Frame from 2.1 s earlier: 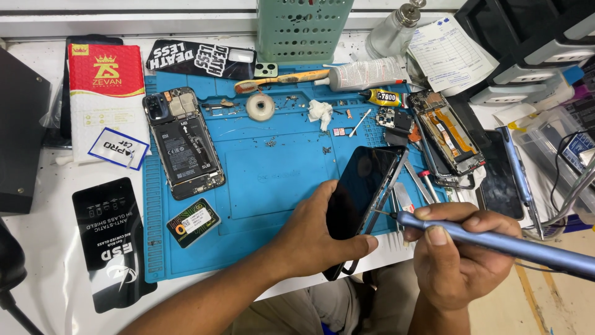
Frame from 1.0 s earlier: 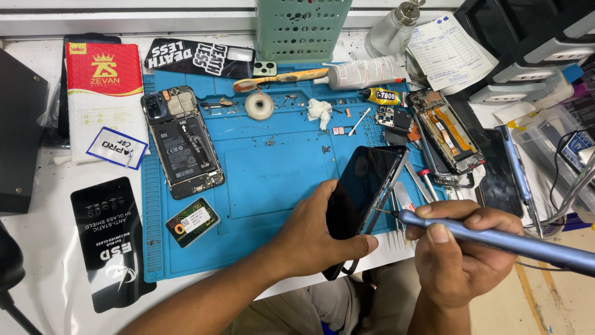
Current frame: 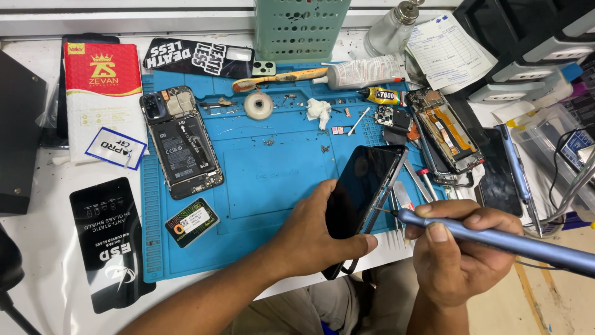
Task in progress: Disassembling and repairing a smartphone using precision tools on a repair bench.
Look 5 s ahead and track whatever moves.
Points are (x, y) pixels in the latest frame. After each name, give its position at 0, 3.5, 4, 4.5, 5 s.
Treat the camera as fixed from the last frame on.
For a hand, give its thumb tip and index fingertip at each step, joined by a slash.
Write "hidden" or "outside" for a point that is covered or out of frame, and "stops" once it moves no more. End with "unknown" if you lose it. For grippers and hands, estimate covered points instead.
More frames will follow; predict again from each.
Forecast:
black smartphone with loose frame: (363, 202) (330, 239) (333, 239) (349, 207) (361, 209)
blue pen-shaped rotary tool: (501, 240) hidden hidden (485, 245) (509, 261)
left hand: (373, 240)/(351, 197) (318, 311)/(326, 234) (318, 313)/(329, 230) (358, 253)/(334, 201) (373, 249)/(349, 213)

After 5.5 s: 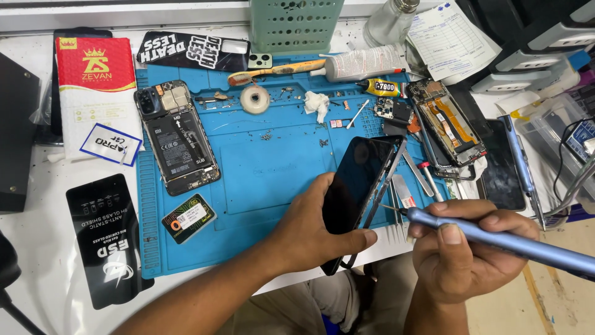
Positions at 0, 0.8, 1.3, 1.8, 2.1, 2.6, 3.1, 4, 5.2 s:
blue pen-shaped rotary tool: (510, 243) (499, 241) (501, 247) (509, 256) (510, 255) (502, 251) (502, 253) (496, 255) (504, 258)
right hand: (449, 224)/(489, 226) (436, 223)/(474, 223) (437, 229)/(474, 229) (448, 232)/(486, 237) (449, 231)/(488, 238) (439, 226)/(478, 233) (441, 230)/(481, 235) stops

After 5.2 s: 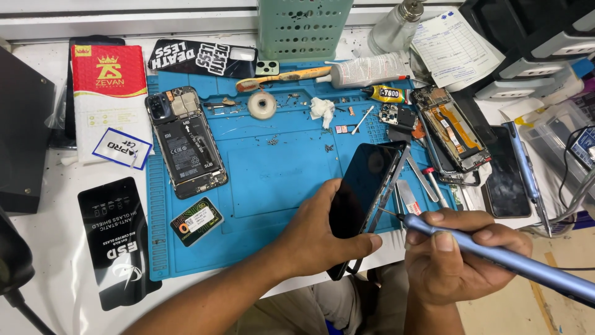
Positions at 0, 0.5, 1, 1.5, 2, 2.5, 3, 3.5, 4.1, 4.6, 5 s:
blue pen-shaped rotary tool: (505, 259) (502, 255) (501, 257) (503, 257) (504, 256) (503, 256) (503, 257) (495, 260) stops
left hand: (378, 239)/(357, 196) (378, 240)/(358, 196) (377, 240)/(358, 196) (379, 240)/(361, 206) (379, 239)/(361, 205) (379, 239)/(362, 201) (378, 238)/(360, 206) (376, 239)/(364, 210) (376, 238)/(365, 217) stops
right hand: (447, 231)/(484, 239) (442, 229)/(479, 238) (439, 229)/(478, 236) (440, 232)/(476, 238) (441, 230)/(475, 236) (441, 230)/(475, 236) (441, 231)/(476, 237) (435, 231)/(471, 240) stops

